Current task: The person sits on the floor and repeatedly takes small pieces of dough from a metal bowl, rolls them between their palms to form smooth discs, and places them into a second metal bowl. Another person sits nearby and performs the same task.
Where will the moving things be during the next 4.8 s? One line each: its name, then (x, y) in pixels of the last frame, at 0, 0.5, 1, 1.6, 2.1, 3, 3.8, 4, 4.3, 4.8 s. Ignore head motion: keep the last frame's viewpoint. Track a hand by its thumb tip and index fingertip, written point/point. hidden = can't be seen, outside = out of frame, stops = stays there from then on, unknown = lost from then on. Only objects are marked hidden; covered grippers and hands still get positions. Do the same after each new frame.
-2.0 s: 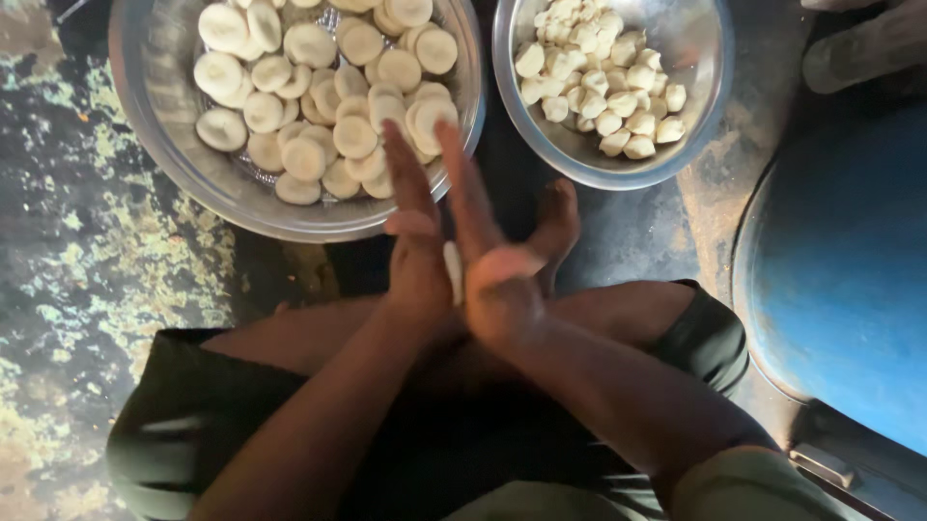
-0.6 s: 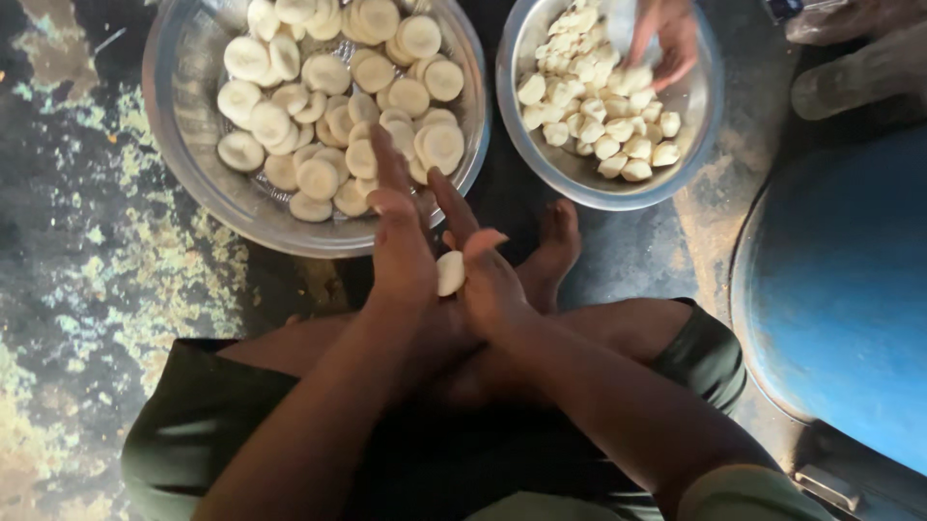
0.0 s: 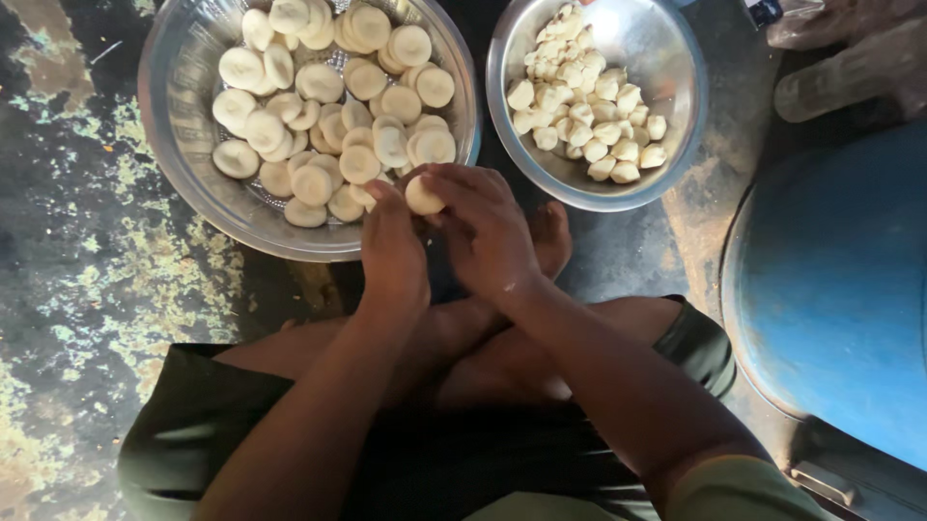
pale dough piece: (424, 194) (391, 231) (446, 302) (422, 256) (345, 154) stops
pale dough piece: hidden hidden hidden hidden hidden (551, 140) (428, 242) (420, 237) (460, 243) (459, 252)
left hand: (375, 182)/(431, 177) (325, 179)/(387, 160) (446, 235)/(474, 190) (428, 186)/(428, 171) (254, 140)/(276, 129) (343, 141)/(346, 142) (377, 186)/(463, 164) (366, 179)/(458, 159) (404, 200)/(465, 156) (410, 211)/(450, 154)
right hand: (444, 221)/(431, 183) (412, 263)/(400, 233) (424, 265)/(414, 197) (448, 211)/(422, 213) (431, 223)/(429, 214) (556, 144)/(555, 140) (428, 249)/(436, 228) (426, 240)/(439, 228) (464, 201)/(468, 158) (448, 265)/(451, 163)

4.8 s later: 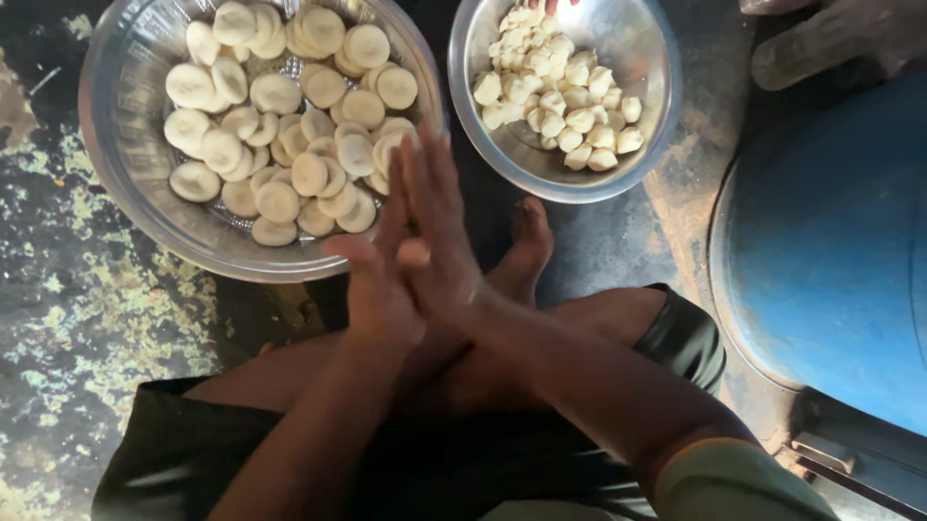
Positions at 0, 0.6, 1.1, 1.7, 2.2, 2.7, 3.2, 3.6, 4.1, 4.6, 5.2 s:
pale dough piece: (426, 263) (423, 275) (417, 281) (428, 288) (435, 275) (406, 286) (383, 211) (386, 233) (400, 289) (419, 317) (372, 290)
left hand: (367, 230)/(407, 164) (418, 249)/(403, 183) (398, 242)/(361, 172) (416, 241)/(369, 173) (393, 234)/(376, 164) (342, 213)/(358, 155) (332, 212)/(401, 194) (312, 198)/(364, 181) (379, 216)/(445, 212) (425, 257)/(436, 238) (248, 195)/(283, 185)
right hand: (413, 280)/(406, 174) (446, 231)/(416, 159) (458, 217)/(435, 155) (487, 233)/(425, 152) (482, 214)/(437, 147) (455, 212)/(400, 150) (409, 225)/(406, 180) (405, 235)/(399, 212) (403, 255)/(394, 240) (378, 270)/(384, 208) (406, 282)/(396, 264)

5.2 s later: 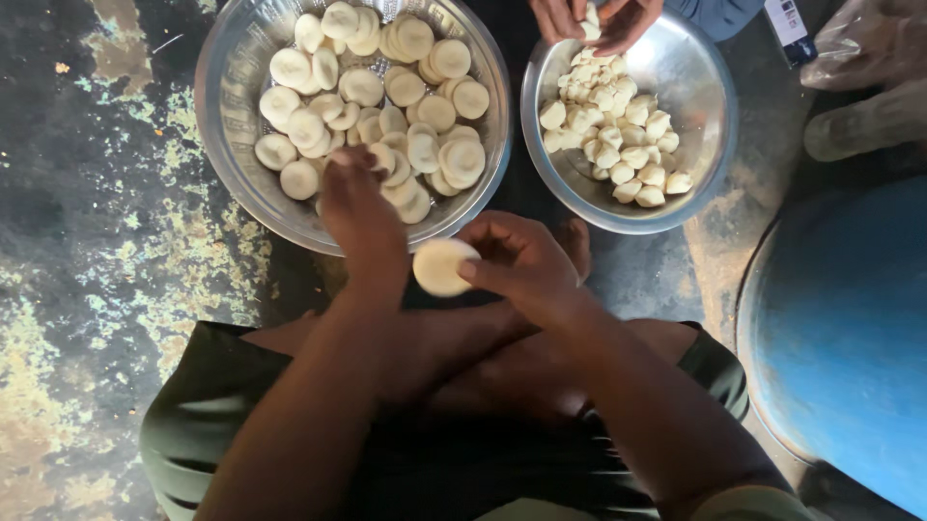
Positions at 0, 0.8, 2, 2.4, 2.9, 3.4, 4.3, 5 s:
pale dough piece: (445, 268) hidden (432, 134) stops
pale dough piece: hidden hidden (455, 250) (455, 241) (489, 297) (501, 265) (515, 263) (508, 265)
left hand: (345, 156)/(370, 155) (325, 129)/(429, 106) (401, 164)/(493, 137) (403, 177)/(478, 144) (477, 241)/(491, 178) (515, 287)/(503, 270) (485, 222)/(478, 168) (501, 241)/(453, 181)
right hand: (467, 270)/(459, 251) (607, 147)/(615, 134) (462, 259)/(480, 241) (467, 244)/(481, 240) (488, 303)/(482, 200) (546, 252)/(545, 163) (555, 229)/(529, 168) (530, 215)/(508, 161)

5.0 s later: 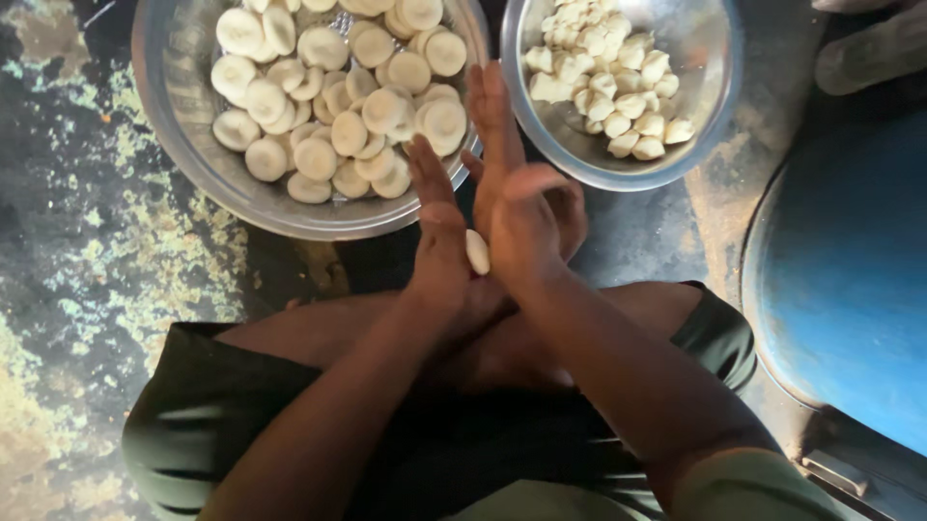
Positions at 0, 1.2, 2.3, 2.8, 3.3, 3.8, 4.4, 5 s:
pale dough piece: (477, 252) (439, 189) (476, 284) (432, 239) (349, 146) stops
pale dough piece: hidden hidden hidden hidden hidden hidden (506, 184) (434, 236)
left hand: (469, 226)/(413, 165) (370, 173)/(424, 154) (512, 228)/(506, 198) (388, 140)/(395, 126) (291, 141)/(246, 80) (350, 153)/(310, 99) (409, 148)/(431, 128) (378, 176)/(459, 136)
right hand: (498, 195)/(472, 137) (445, 219)/(443, 175) (462, 218)/(448, 154) (446, 234)/(437, 216) (445, 196)/(443, 190) (600, 127)/(601, 99) (521, 189)/(513, 161) (443, 236)/(454, 228)

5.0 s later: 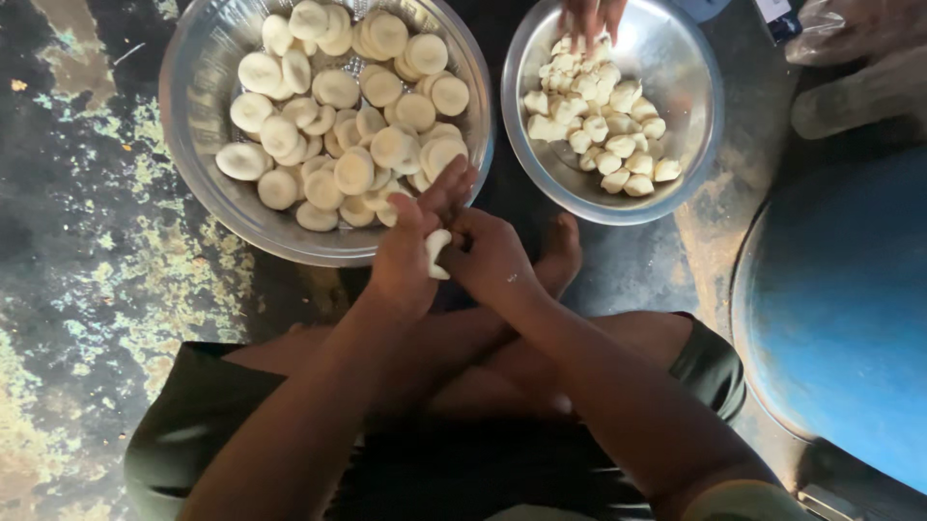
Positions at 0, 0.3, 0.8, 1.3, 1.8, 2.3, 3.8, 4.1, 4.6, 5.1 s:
pale dough piece: (436, 253) (454, 256) (457, 268) (462, 282) (466, 295) (478, 283) (408, 243) (423, 272) (453, 314) (428, 263)
left hand: (387, 197)/(460, 162) (405, 212)/(453, 161) (449, 232)/(470, 178) (460, 224)/(437, 166) (482, 255)/(432, 191) (444, 240)/(418, 174) (332, 193)/(388, 170) (374, 213)/(437, 202) (463, 255)/(475, 241) (384, 180)/(380, 163)
right hand: (445, 254)/(455, 247) (472, 225)/(470, 172) (481, 256)/(489, 165) (487, 269)/(484, 184) (502, 256)/(476, 177) (518, 260)/(462, 179) (414, 283)/(416, 236) (431, 268)/(431, 246) (445, 265)/(440, 205) (442, 263)/(435, 247)

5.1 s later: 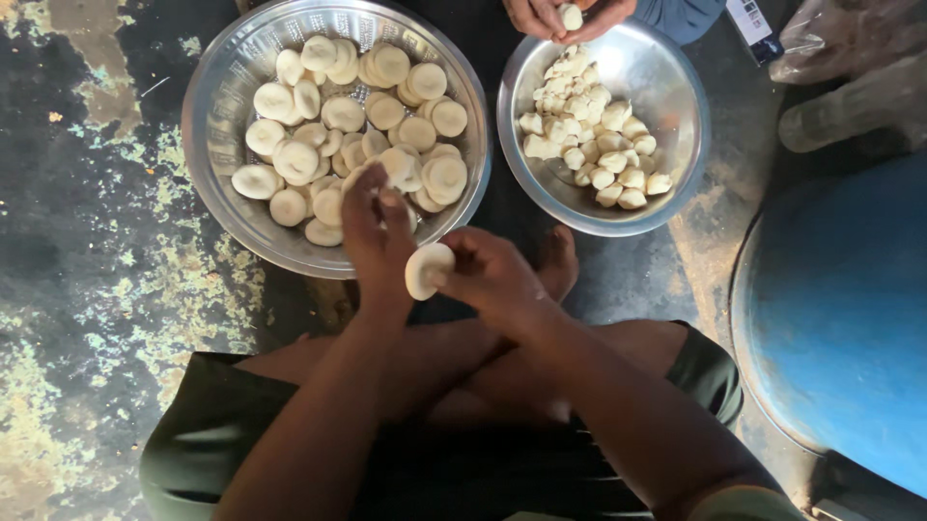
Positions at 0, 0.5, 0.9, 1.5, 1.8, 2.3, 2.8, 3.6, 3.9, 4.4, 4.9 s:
pale dough piece: (429, 271) (383, 164) stops
pale dough piece: hidden hidden hidden (474, 204) (433, 290) (441, 272) (458, 278) (485, 288) (476, 307) (486, 295) (471, 301)
left hand: (384, 190)/(380, 173) (295, 159)/(289, 151) (351, 168)/(337, 158) (387, 176)/(418, 165) (375, 217)/(464, 185) (391, 220)/(458, 180) (427, 254)/(472, 193) (483, 265)/(452, 191) (471, 263)/(433, 195) (462, 247)/(457, 191) (431, 238)/(440, 185)
right hand: (442, 270)/(435, 254) (454, 211)/(451, 206) (532, 156)/(537, 127) (486, 204)/(479, 186) (447, 292)/(454, 268) (454, 245)/(457, 222) (486, 264)/(487, 184) (538, 250)/(502, 193) (516, 284)/(487, 201) (529, 249)/(482, 191) (529, 253)/(490, 194)

